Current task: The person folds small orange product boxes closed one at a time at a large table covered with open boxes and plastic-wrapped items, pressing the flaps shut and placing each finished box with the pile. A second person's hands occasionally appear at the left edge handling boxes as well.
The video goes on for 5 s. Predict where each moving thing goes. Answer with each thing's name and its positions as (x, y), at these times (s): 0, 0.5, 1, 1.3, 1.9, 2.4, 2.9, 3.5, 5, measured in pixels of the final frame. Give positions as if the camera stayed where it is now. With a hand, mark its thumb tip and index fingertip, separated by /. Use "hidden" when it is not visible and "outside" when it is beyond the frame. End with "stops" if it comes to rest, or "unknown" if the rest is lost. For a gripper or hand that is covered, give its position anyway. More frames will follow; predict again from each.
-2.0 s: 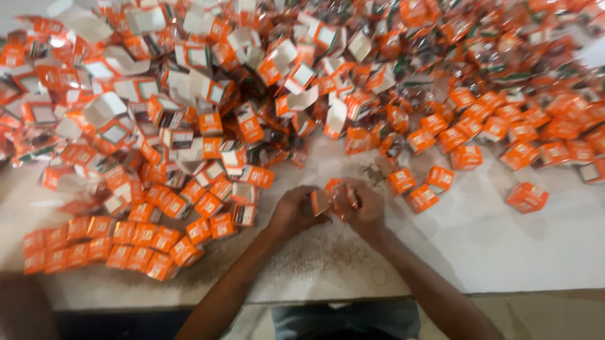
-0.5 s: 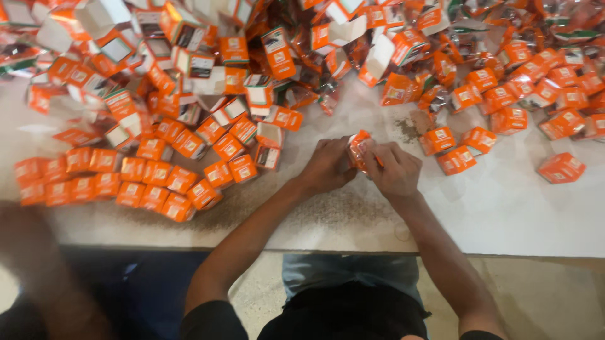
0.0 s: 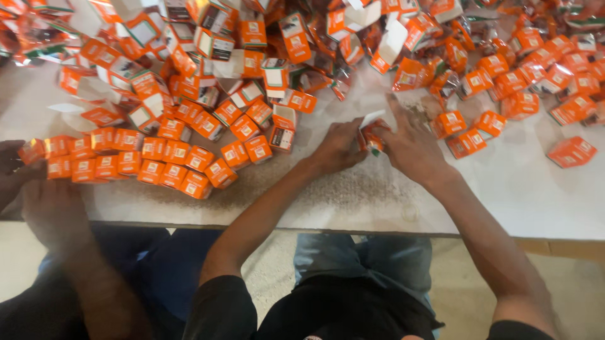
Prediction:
small orange product box: (370, 135) (369, 129) (369, 120) (371, 119) (366, 116) (369, 112) (364, 114) (363, 116) (359, 105)
orange plastic-wrapped item: (375, 140) (369, 131) (367, 122) (369, 117) hidden hidden hidden hidden hidden
left hand: (367, 154)/(366, 118) (371, 146)/(370, 112) (374, 134)/(364, 101) (375, 130)/(364, 99) (362, 111)/(360, 102) (369, 124)/(371, 99) (366, 119)/(363, 111) (367, 119)/(365, 111) (364, 110)/(360, 99)
right hand: (384, 147)/(374, 129) (372, 129)/(373, 119) (373, 131)/(374, 111) (366, 140)/(373, 111) (369, 132)/(378, 101) (372, 127)/(373, 103) (464, 91)/(400, 92) (523, 104)/(476, 131) (381, 93)/(381, 88)

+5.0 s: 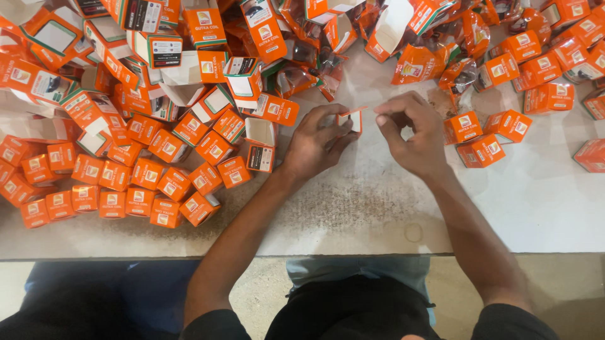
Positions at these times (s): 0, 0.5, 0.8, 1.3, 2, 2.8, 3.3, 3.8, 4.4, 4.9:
small orange product box: (350, 121) (352, 121) (349, 115) (349, 120) (347, 118) (412, 88) stops
small orange product box: (261, 132) (261, 132) (261, 132) (261, 132) (261, 132) (261, 132) (271, 161) (389, 219) (377, 194) (366, 201)
orange plastic-wrapped item: (330, 79) (330, 79) (330, 79) (330, 79) (330, 79) (330, 79) (368, 152) (405, 224) (394, 220) (393, 221)
left hand: (355, 137)/(350, 127) (351, 133)/(344, 111) (348, 135)/(344, 123) (343, 135)/(341, 129) (347, 139)/(342, 131) (293, 172)/(258, 151) (296, 197)/(296, 191) (374, 256)/(391, 246) (407, 236)/(401, 221) (408, 240)/(403, 226)
right hand: (377, 123)/(377, 117) (360, 142)/(354, 114) (356, 140)/(349, 122) (361, 134)/(366, 127) (356, 129)/(354, 121) (426, 95)/(435, 71) (337, 108)/(339, 89) (421, 267)/(433, 236) (429, 267)/(435, 242) (431, 274)/(439, 252)

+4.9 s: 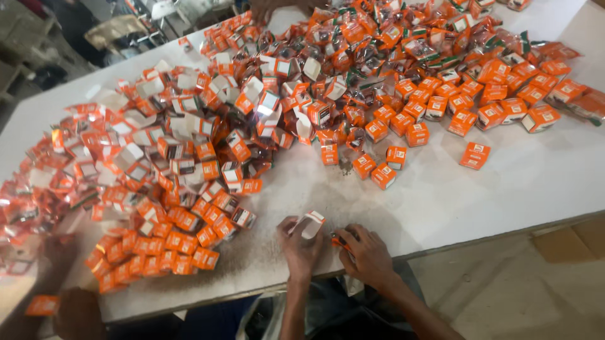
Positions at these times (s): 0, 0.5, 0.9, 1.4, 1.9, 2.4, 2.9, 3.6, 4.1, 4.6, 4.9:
small orange product box: (310, 226) (297, 174) (305, 178) (301, 168) (299, 167) (297, 168) (298, 168) (297, 163) (295, 163) stops
orange plastic-wrapped item: (339, 240) (297, 167) (312, 172) (307, 170) (304, 172) (304, 174) (305, 173) (304, 174) hidden hidden hidden
left hand: (322, 232)/(310, 219) (318, 184)/(303, 159) (318, 189)/(289, 156) (303, 184)/(283, 148) (300, 185)/(283, 149) (298, 181)/(282, 147) (300, 183)/(284, 148) (299, 172)/(283, 145) (296, 168)/(283, 159) (293, 173)/(286, 157) (288, 169)/(287, 157)
right hand: (342, 252)/(339, 231) (295, 174)/(296, 158) (303, 173)/(308, 165) (295, 169)/(299, 157) (298, 183)/(292, 163) (294, 172)/(293, 164) (290, 171)/(296, 163) (298, 185)/(294, 161) (295, 172)/(291, 157) stops

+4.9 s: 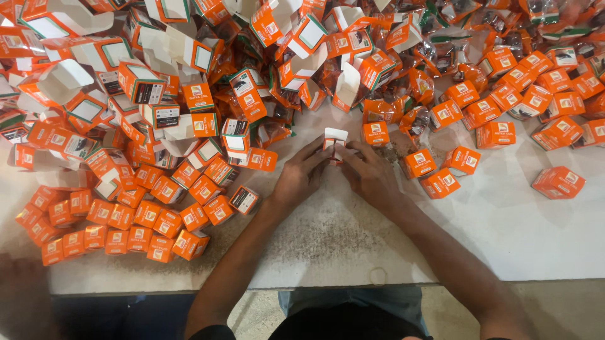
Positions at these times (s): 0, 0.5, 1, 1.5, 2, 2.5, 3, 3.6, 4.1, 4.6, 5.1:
small orange product box: (335, 147) (334, 156) (331, 159) (331, 156) (367, 161) (375, 166) stops
small orange product box: (262, 160) (262, 160) (262, 160) (262, 160) (257, 166) (277, 213) (286, 240) (304, 235) (328, 232) (331, 215) (332, 214)
orange plastic-wrapped item: hidden hidden hidden hidden hidden hidden hidden (301, 183) (332, 238) (327, 241) (325, 236)
left hand: (327, 162)/(332, 146) (333, 167)/(331, 165) (328, 180)/(328, 165) (323, 184)/(323, 175) (271, 189)/(285, 175) (250, 221)/(244, 210) (294, 261)/(277, 244) (311, 266)/(295, 230) (336, 266)/(320, 219) (324, 250)/(332, 202) (322, 245)/(330, 199)
right hand: (342, 168)/(340, 147) (341, 172)/(341, 161) (340, 176)/(335, 158) (340, 180)/(336, 169) (358, 186)/(360, 175) (247, 172)/(241, 147) (261, 158)/(249, 130) (300, 193)/(309, 183) (338, 240)/(344, 224) (325, 273)/(325, 238) (330, 254)/(328, 227)

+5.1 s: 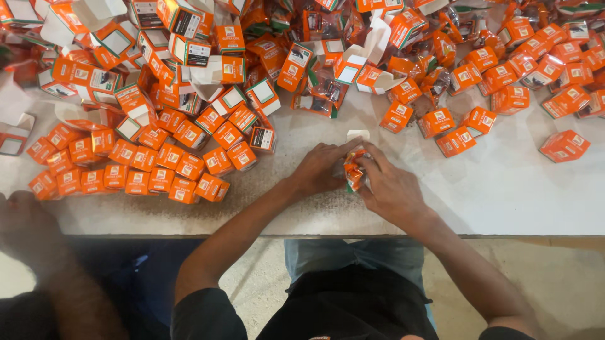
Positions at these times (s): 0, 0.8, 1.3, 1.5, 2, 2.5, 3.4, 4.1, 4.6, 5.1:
small orange product box: (355, 159) (358, 154) (356, 154) (355, 155) (355, 153) (357, 154) (356, 143) stops
left hand: (346, 185)/(359, 138) (351, 184)/(363, 136) (354, 182)/(360, 141) (355, 181)/(359, 142) (357, 178)/(359, 135) (352, 178)/(359, 134) (349, 164)/(355, 136) (348, 159)/(351, 148) (348, 156)/(346, 147) (345, 166)/(354, 146)
right hand: (358, 187)/(358, 161) (363, 185)/(361, 163) (360, 171)/(363, 159) (359, 170)/(363, 146) (359, 160)/(364, 156) (355, 173)/(359, 155) (359, 167)/(357, 144) (362, 166)/(361, 145) (357, 155)/(359, 145) (357, 163)/(356, 153)

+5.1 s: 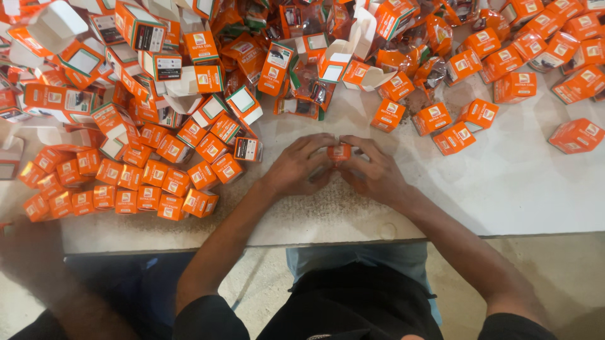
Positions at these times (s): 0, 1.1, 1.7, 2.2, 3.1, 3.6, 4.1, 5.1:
small orange product box: (339, 154) (389, 145) stops
small orange product box: (244, 105) (251, 116) (344, 173) (350, 205) (345, 191) (349, 180) (351, 174) (320, 128)
orange plastic-wrapped item: (301, 106) (343, 194) (371, 153) (372, 155) (344, 217) (357, 206) (351, 199) (344, 114)
left hand: (330, 175)/(336, 156) (262, 124)/(258, 76) (343, 189)/(343, 161) (347, 225)/(355, 167) (341, 184)/(357, 180) (345, 206)/(353, 170) (341, 201)/(345, 164) (325, 160)/(314, 126)
right hand: (342, 172)/(339, 163) (354, 212)/(351, 195) (366, 170)/(366, 147) (361, 169)/(355, 158) (343, 229)/(346, 205) (365, 226)/(350, 189) (353, 214)/(350, 194) (333, 139)/(333, 117)

